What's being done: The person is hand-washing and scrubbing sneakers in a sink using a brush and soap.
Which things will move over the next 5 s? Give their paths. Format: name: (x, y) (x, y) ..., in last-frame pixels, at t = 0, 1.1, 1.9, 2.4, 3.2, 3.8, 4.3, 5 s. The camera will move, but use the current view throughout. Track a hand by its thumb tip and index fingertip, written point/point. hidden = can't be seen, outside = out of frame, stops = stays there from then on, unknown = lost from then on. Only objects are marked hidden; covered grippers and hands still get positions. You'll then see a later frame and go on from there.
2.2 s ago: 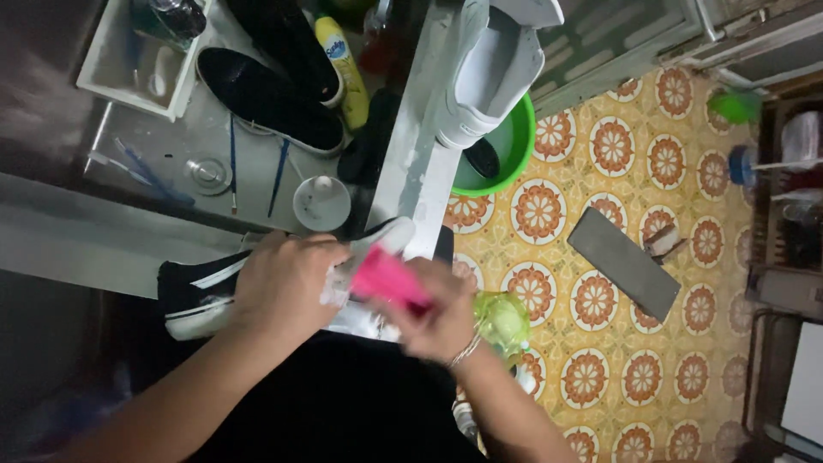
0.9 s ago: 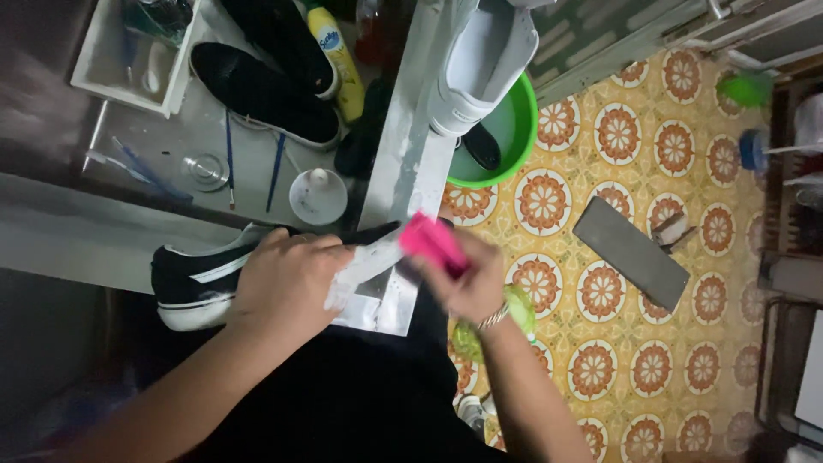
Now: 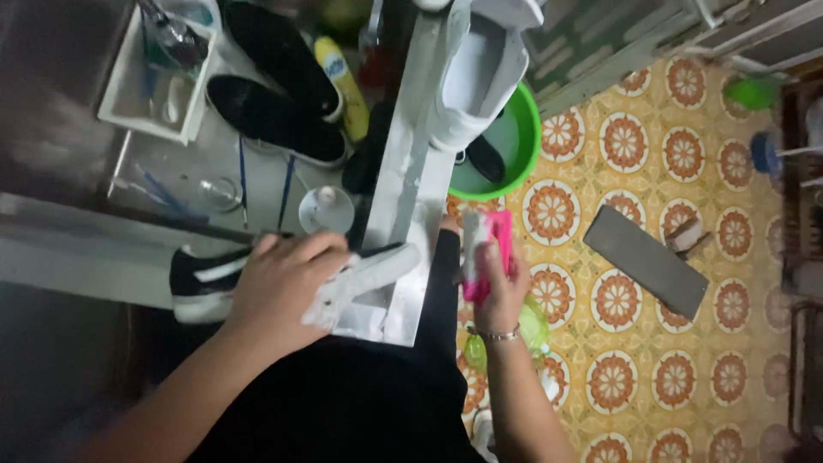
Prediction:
black sneaker with white stripe and sole: (285, 277) (262, 258) (268, 263) (265, 267) (263, 274) (264, 268) (257, 262) (293, 276)
pink scrub brush: (486, 253) (400, 273) (400, 254) (381, 268) (387, 250) (401, 228) (354, 276) (371, 234)
left hand: (335, 317)/(348, 263) (360, 296)/(346, 267) (372, 291)/(350, 261) (377, 295)/(346, 278) (362, 297)/(342, 263) (362, 292)/(337, 264) (356, 285)/(328, 265) (337, 302)/(314, 257)
right hand: (478, 250)/(479, 235) (393, 266)/(416, 233) (390, 248)/(428, 220) (371, 271)/(390, 238) (362, 263)/(388, 230) (368, 253)/(390, 219) (349, 274)/(381, 242) (343, 256)/(383, 217)

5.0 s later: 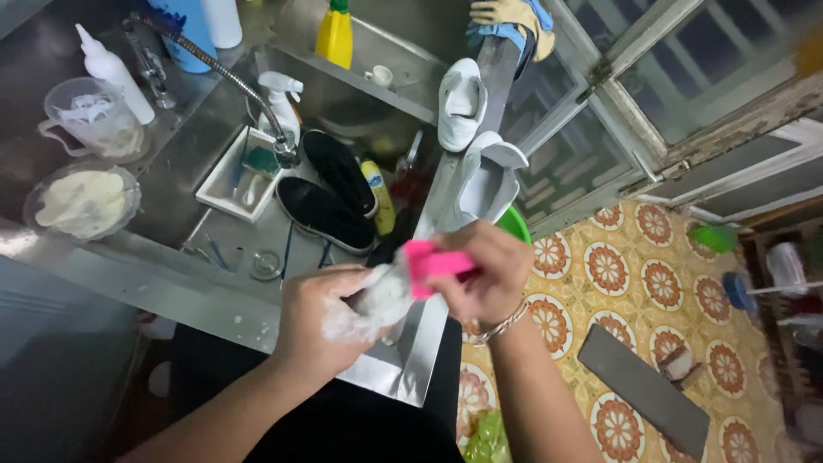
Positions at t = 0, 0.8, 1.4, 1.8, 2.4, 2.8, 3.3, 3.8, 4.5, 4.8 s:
black sneaker with white stripe and sole: (369, 296) (313, 300) (307, 306) (293, 314) (281, 321) (284, 338) (279, 333) (281, 344) (281, 355) (279, 352)
pink scrub brush: (433, 266) (351, 271) (367, 266) (348, 276) (348, 277) (344, 287) (305, 340) (338, 309) (329, 333) (306, 359)
left hand: (396, 319)/(385, 285) (352, 309)/(327, 296) (326, 332)/(317, 301) (314, 335)/(308, 306) (281, 371)/(271, 333) (280, 406)/(261, 366) (296, 410)/(274, 385) (280, 411)/(258, 382) (262, 424)/(243, 401) (267, 426)/(248, 409)
right hand: (416, 275)/(441, 258) (343, 273)/(371, 248) (345, 277)/(370, 254) (334, 284)/(355, 258) (328, 287)/(342, 265) (323, 298)/(338, 285) (308, 327)/(322, 303) (327, 318)/(340, 296) (321, 333)/(329, 316) (306, 342)/(317, 316)

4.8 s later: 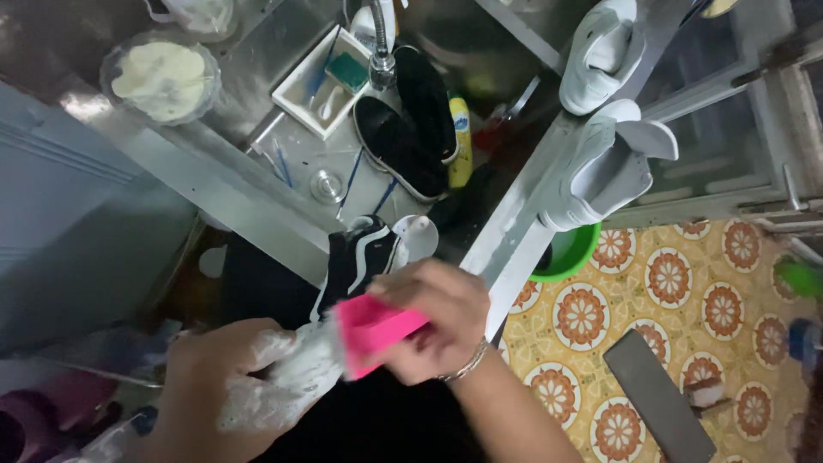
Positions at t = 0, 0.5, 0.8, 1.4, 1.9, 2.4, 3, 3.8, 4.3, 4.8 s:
black sneaker with white stripe and sole: (336, 305) (345, 319) (342, 324) (323, 317) (315, 313) (319, 307) (323, 298) (325, 304) stops
pink scrub brush: (374, 329) (419, 292) (418, 297) (366, 334) (401, 266) (431, 249) (412, 263) (393, 283) (393, 279) (424, 254)
left hand: (313, 378)/(296, 354) (323, 395)/(319, 359) (323, 399)/(316, 360) (294, 405)/(270, 373) (262, 401)/(245, 360) (258, 406)/(245, 341) (262, 374)/(253, 332) (266, 383)/(256, 348) (268, 398)/(262, 349) (266, 402)/(261, 344)
right hand: (378, 312)/(393, 285) (405, 303)/(415, 286) (402, 306)/(417, 285) (366, 315)/(380, 292) (386, 279)/(400, 265) (424, 245)/(435, 243) (393, 282)/(409, 263) (387, 287)/(399, 266) (387, 291)/(397, 271) (401, 284)/(405, 265)

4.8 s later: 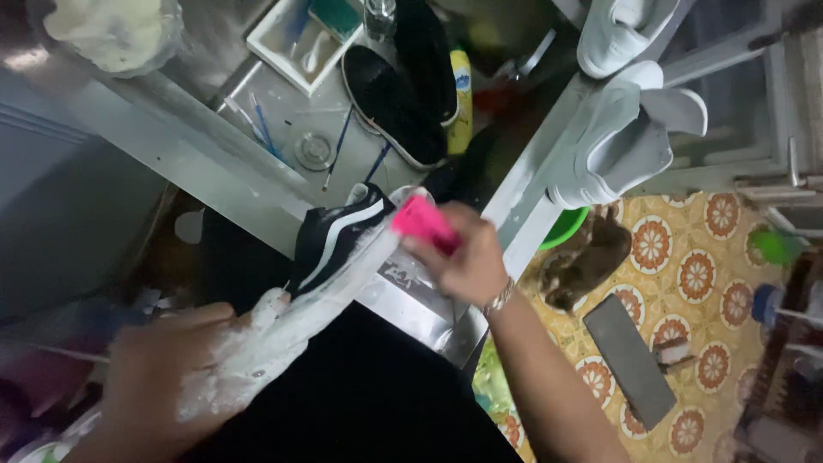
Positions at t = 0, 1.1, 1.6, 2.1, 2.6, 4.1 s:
black sneaker with white stripe and sole: (319, 277) (318, 275) (329, 279) (334, 280) (337, 277) (346, 277)
pink scrub brush: (424, 225) (428, 229) (397, 285) (390, 314) (401, 305) (426, 272)
left hand: (250, 385)/(242, 322) (254, 366)/(231, 331) (271, 392)/(277, 320) (294, 384)/(295, 330) (290, 386)/(293, 314) (306, 397)/(310, 334)
right hand: (398, 257)/(403, 236) (402, 254)/(413, 237) (387, 301)/(394, 274) (386, 315)/(393, 284) (394, 306)/(400, 275) (400, 311)/(405, 277)

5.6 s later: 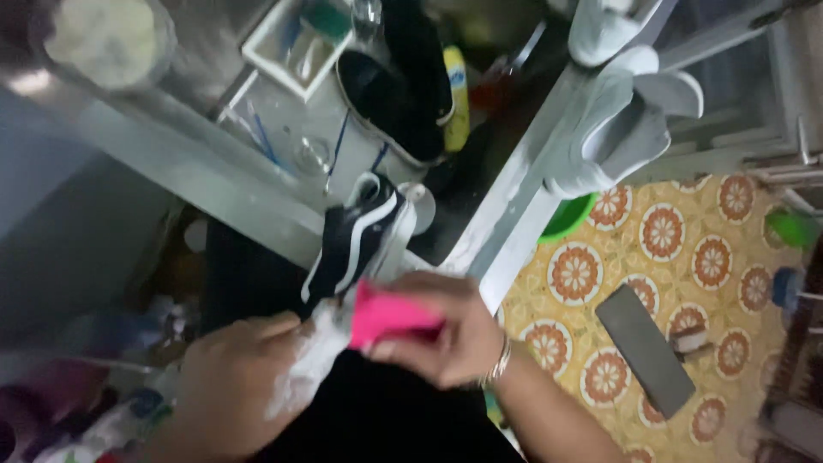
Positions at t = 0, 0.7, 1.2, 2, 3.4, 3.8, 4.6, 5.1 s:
black sneaker with white stripe and sole: (346, 270) (328, 265) (310, 269) (312, 257) (328, 240) stops
pink scrub brush: (392, 318) (443, 219) (433, 224) (415, 231) (360, 291) (390, 255) (341, 304) (374, 264)
left hand: (308, 390)/(311, 334) (268, 364)/(258, 330) (247, 368)/(236, 313) (277, 342)/(275, 279) (316, 328)/(310, 288) (316, 323)/(308, 292) (323, 316)/(307, 293) (310, 316)/(304, 285)
right hand: (386, 325)/(387, 289) (419, 239)/(436, 223) (397, 227)/(409, 214) (404, 247)/(426, 210) (356, 294)/(365, 269) (364, 292)/(372, 266) (338, 317)/(343, 286) (365, 278)/(375, 274)

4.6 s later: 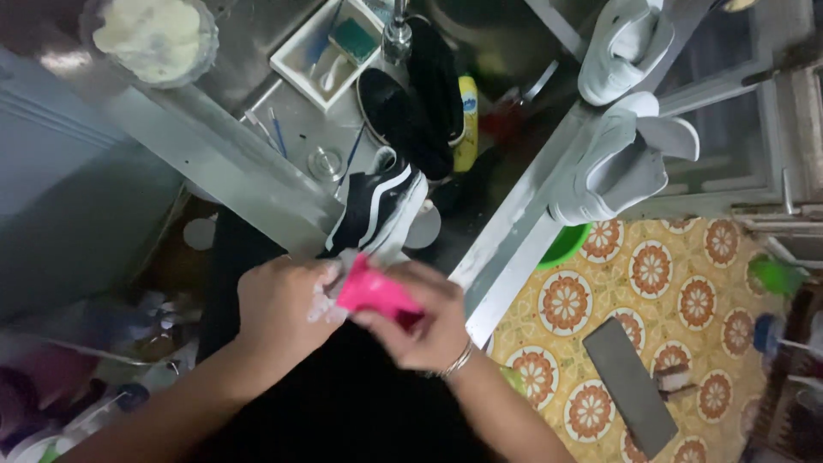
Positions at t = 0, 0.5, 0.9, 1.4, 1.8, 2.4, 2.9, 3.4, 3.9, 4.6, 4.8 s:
black sneaker with white stripe and sole: (364, 233) (363, 234) (368, 227) (368, 243) (394, 239) (398, 271) (400, 256) (440, 256) (449, 259) (423, 264) (424, 264)
pink scrub brush: (377, 292) (405, 260) (384, 288) (492, 240) (503, 278) (498, 317) (532, 305) (541, 301) (549, 287) (512, 282) (532, 283)
left hand: (351, 306)/(338, 282) (339, 305)/(336, 274) (340, 298)/(335, 267) (315, 286)/(317, 259) (320, 253)/(335, 229) (345, 301)/(361, 248) (438, 300)/(485, 252) (480, 303)/(535, 233) (498, 302)/(539, 233) (489, 252)/(480, 243) (487, 250)/(478, 244)
right hand: (373, 304)/(381, 275) (395, 273)/(405, 269) (381, 294)/(394, 270) (474, 249)/(483, 244) (504, 271)/(505, 252) (500, 313)/(499, 288) (522, 314)/(538, 288) (538, 297)/(568, 287) (540, 283)/(556, 275) (503, 277)/(528, 267) (507, 279)/(532, 271)

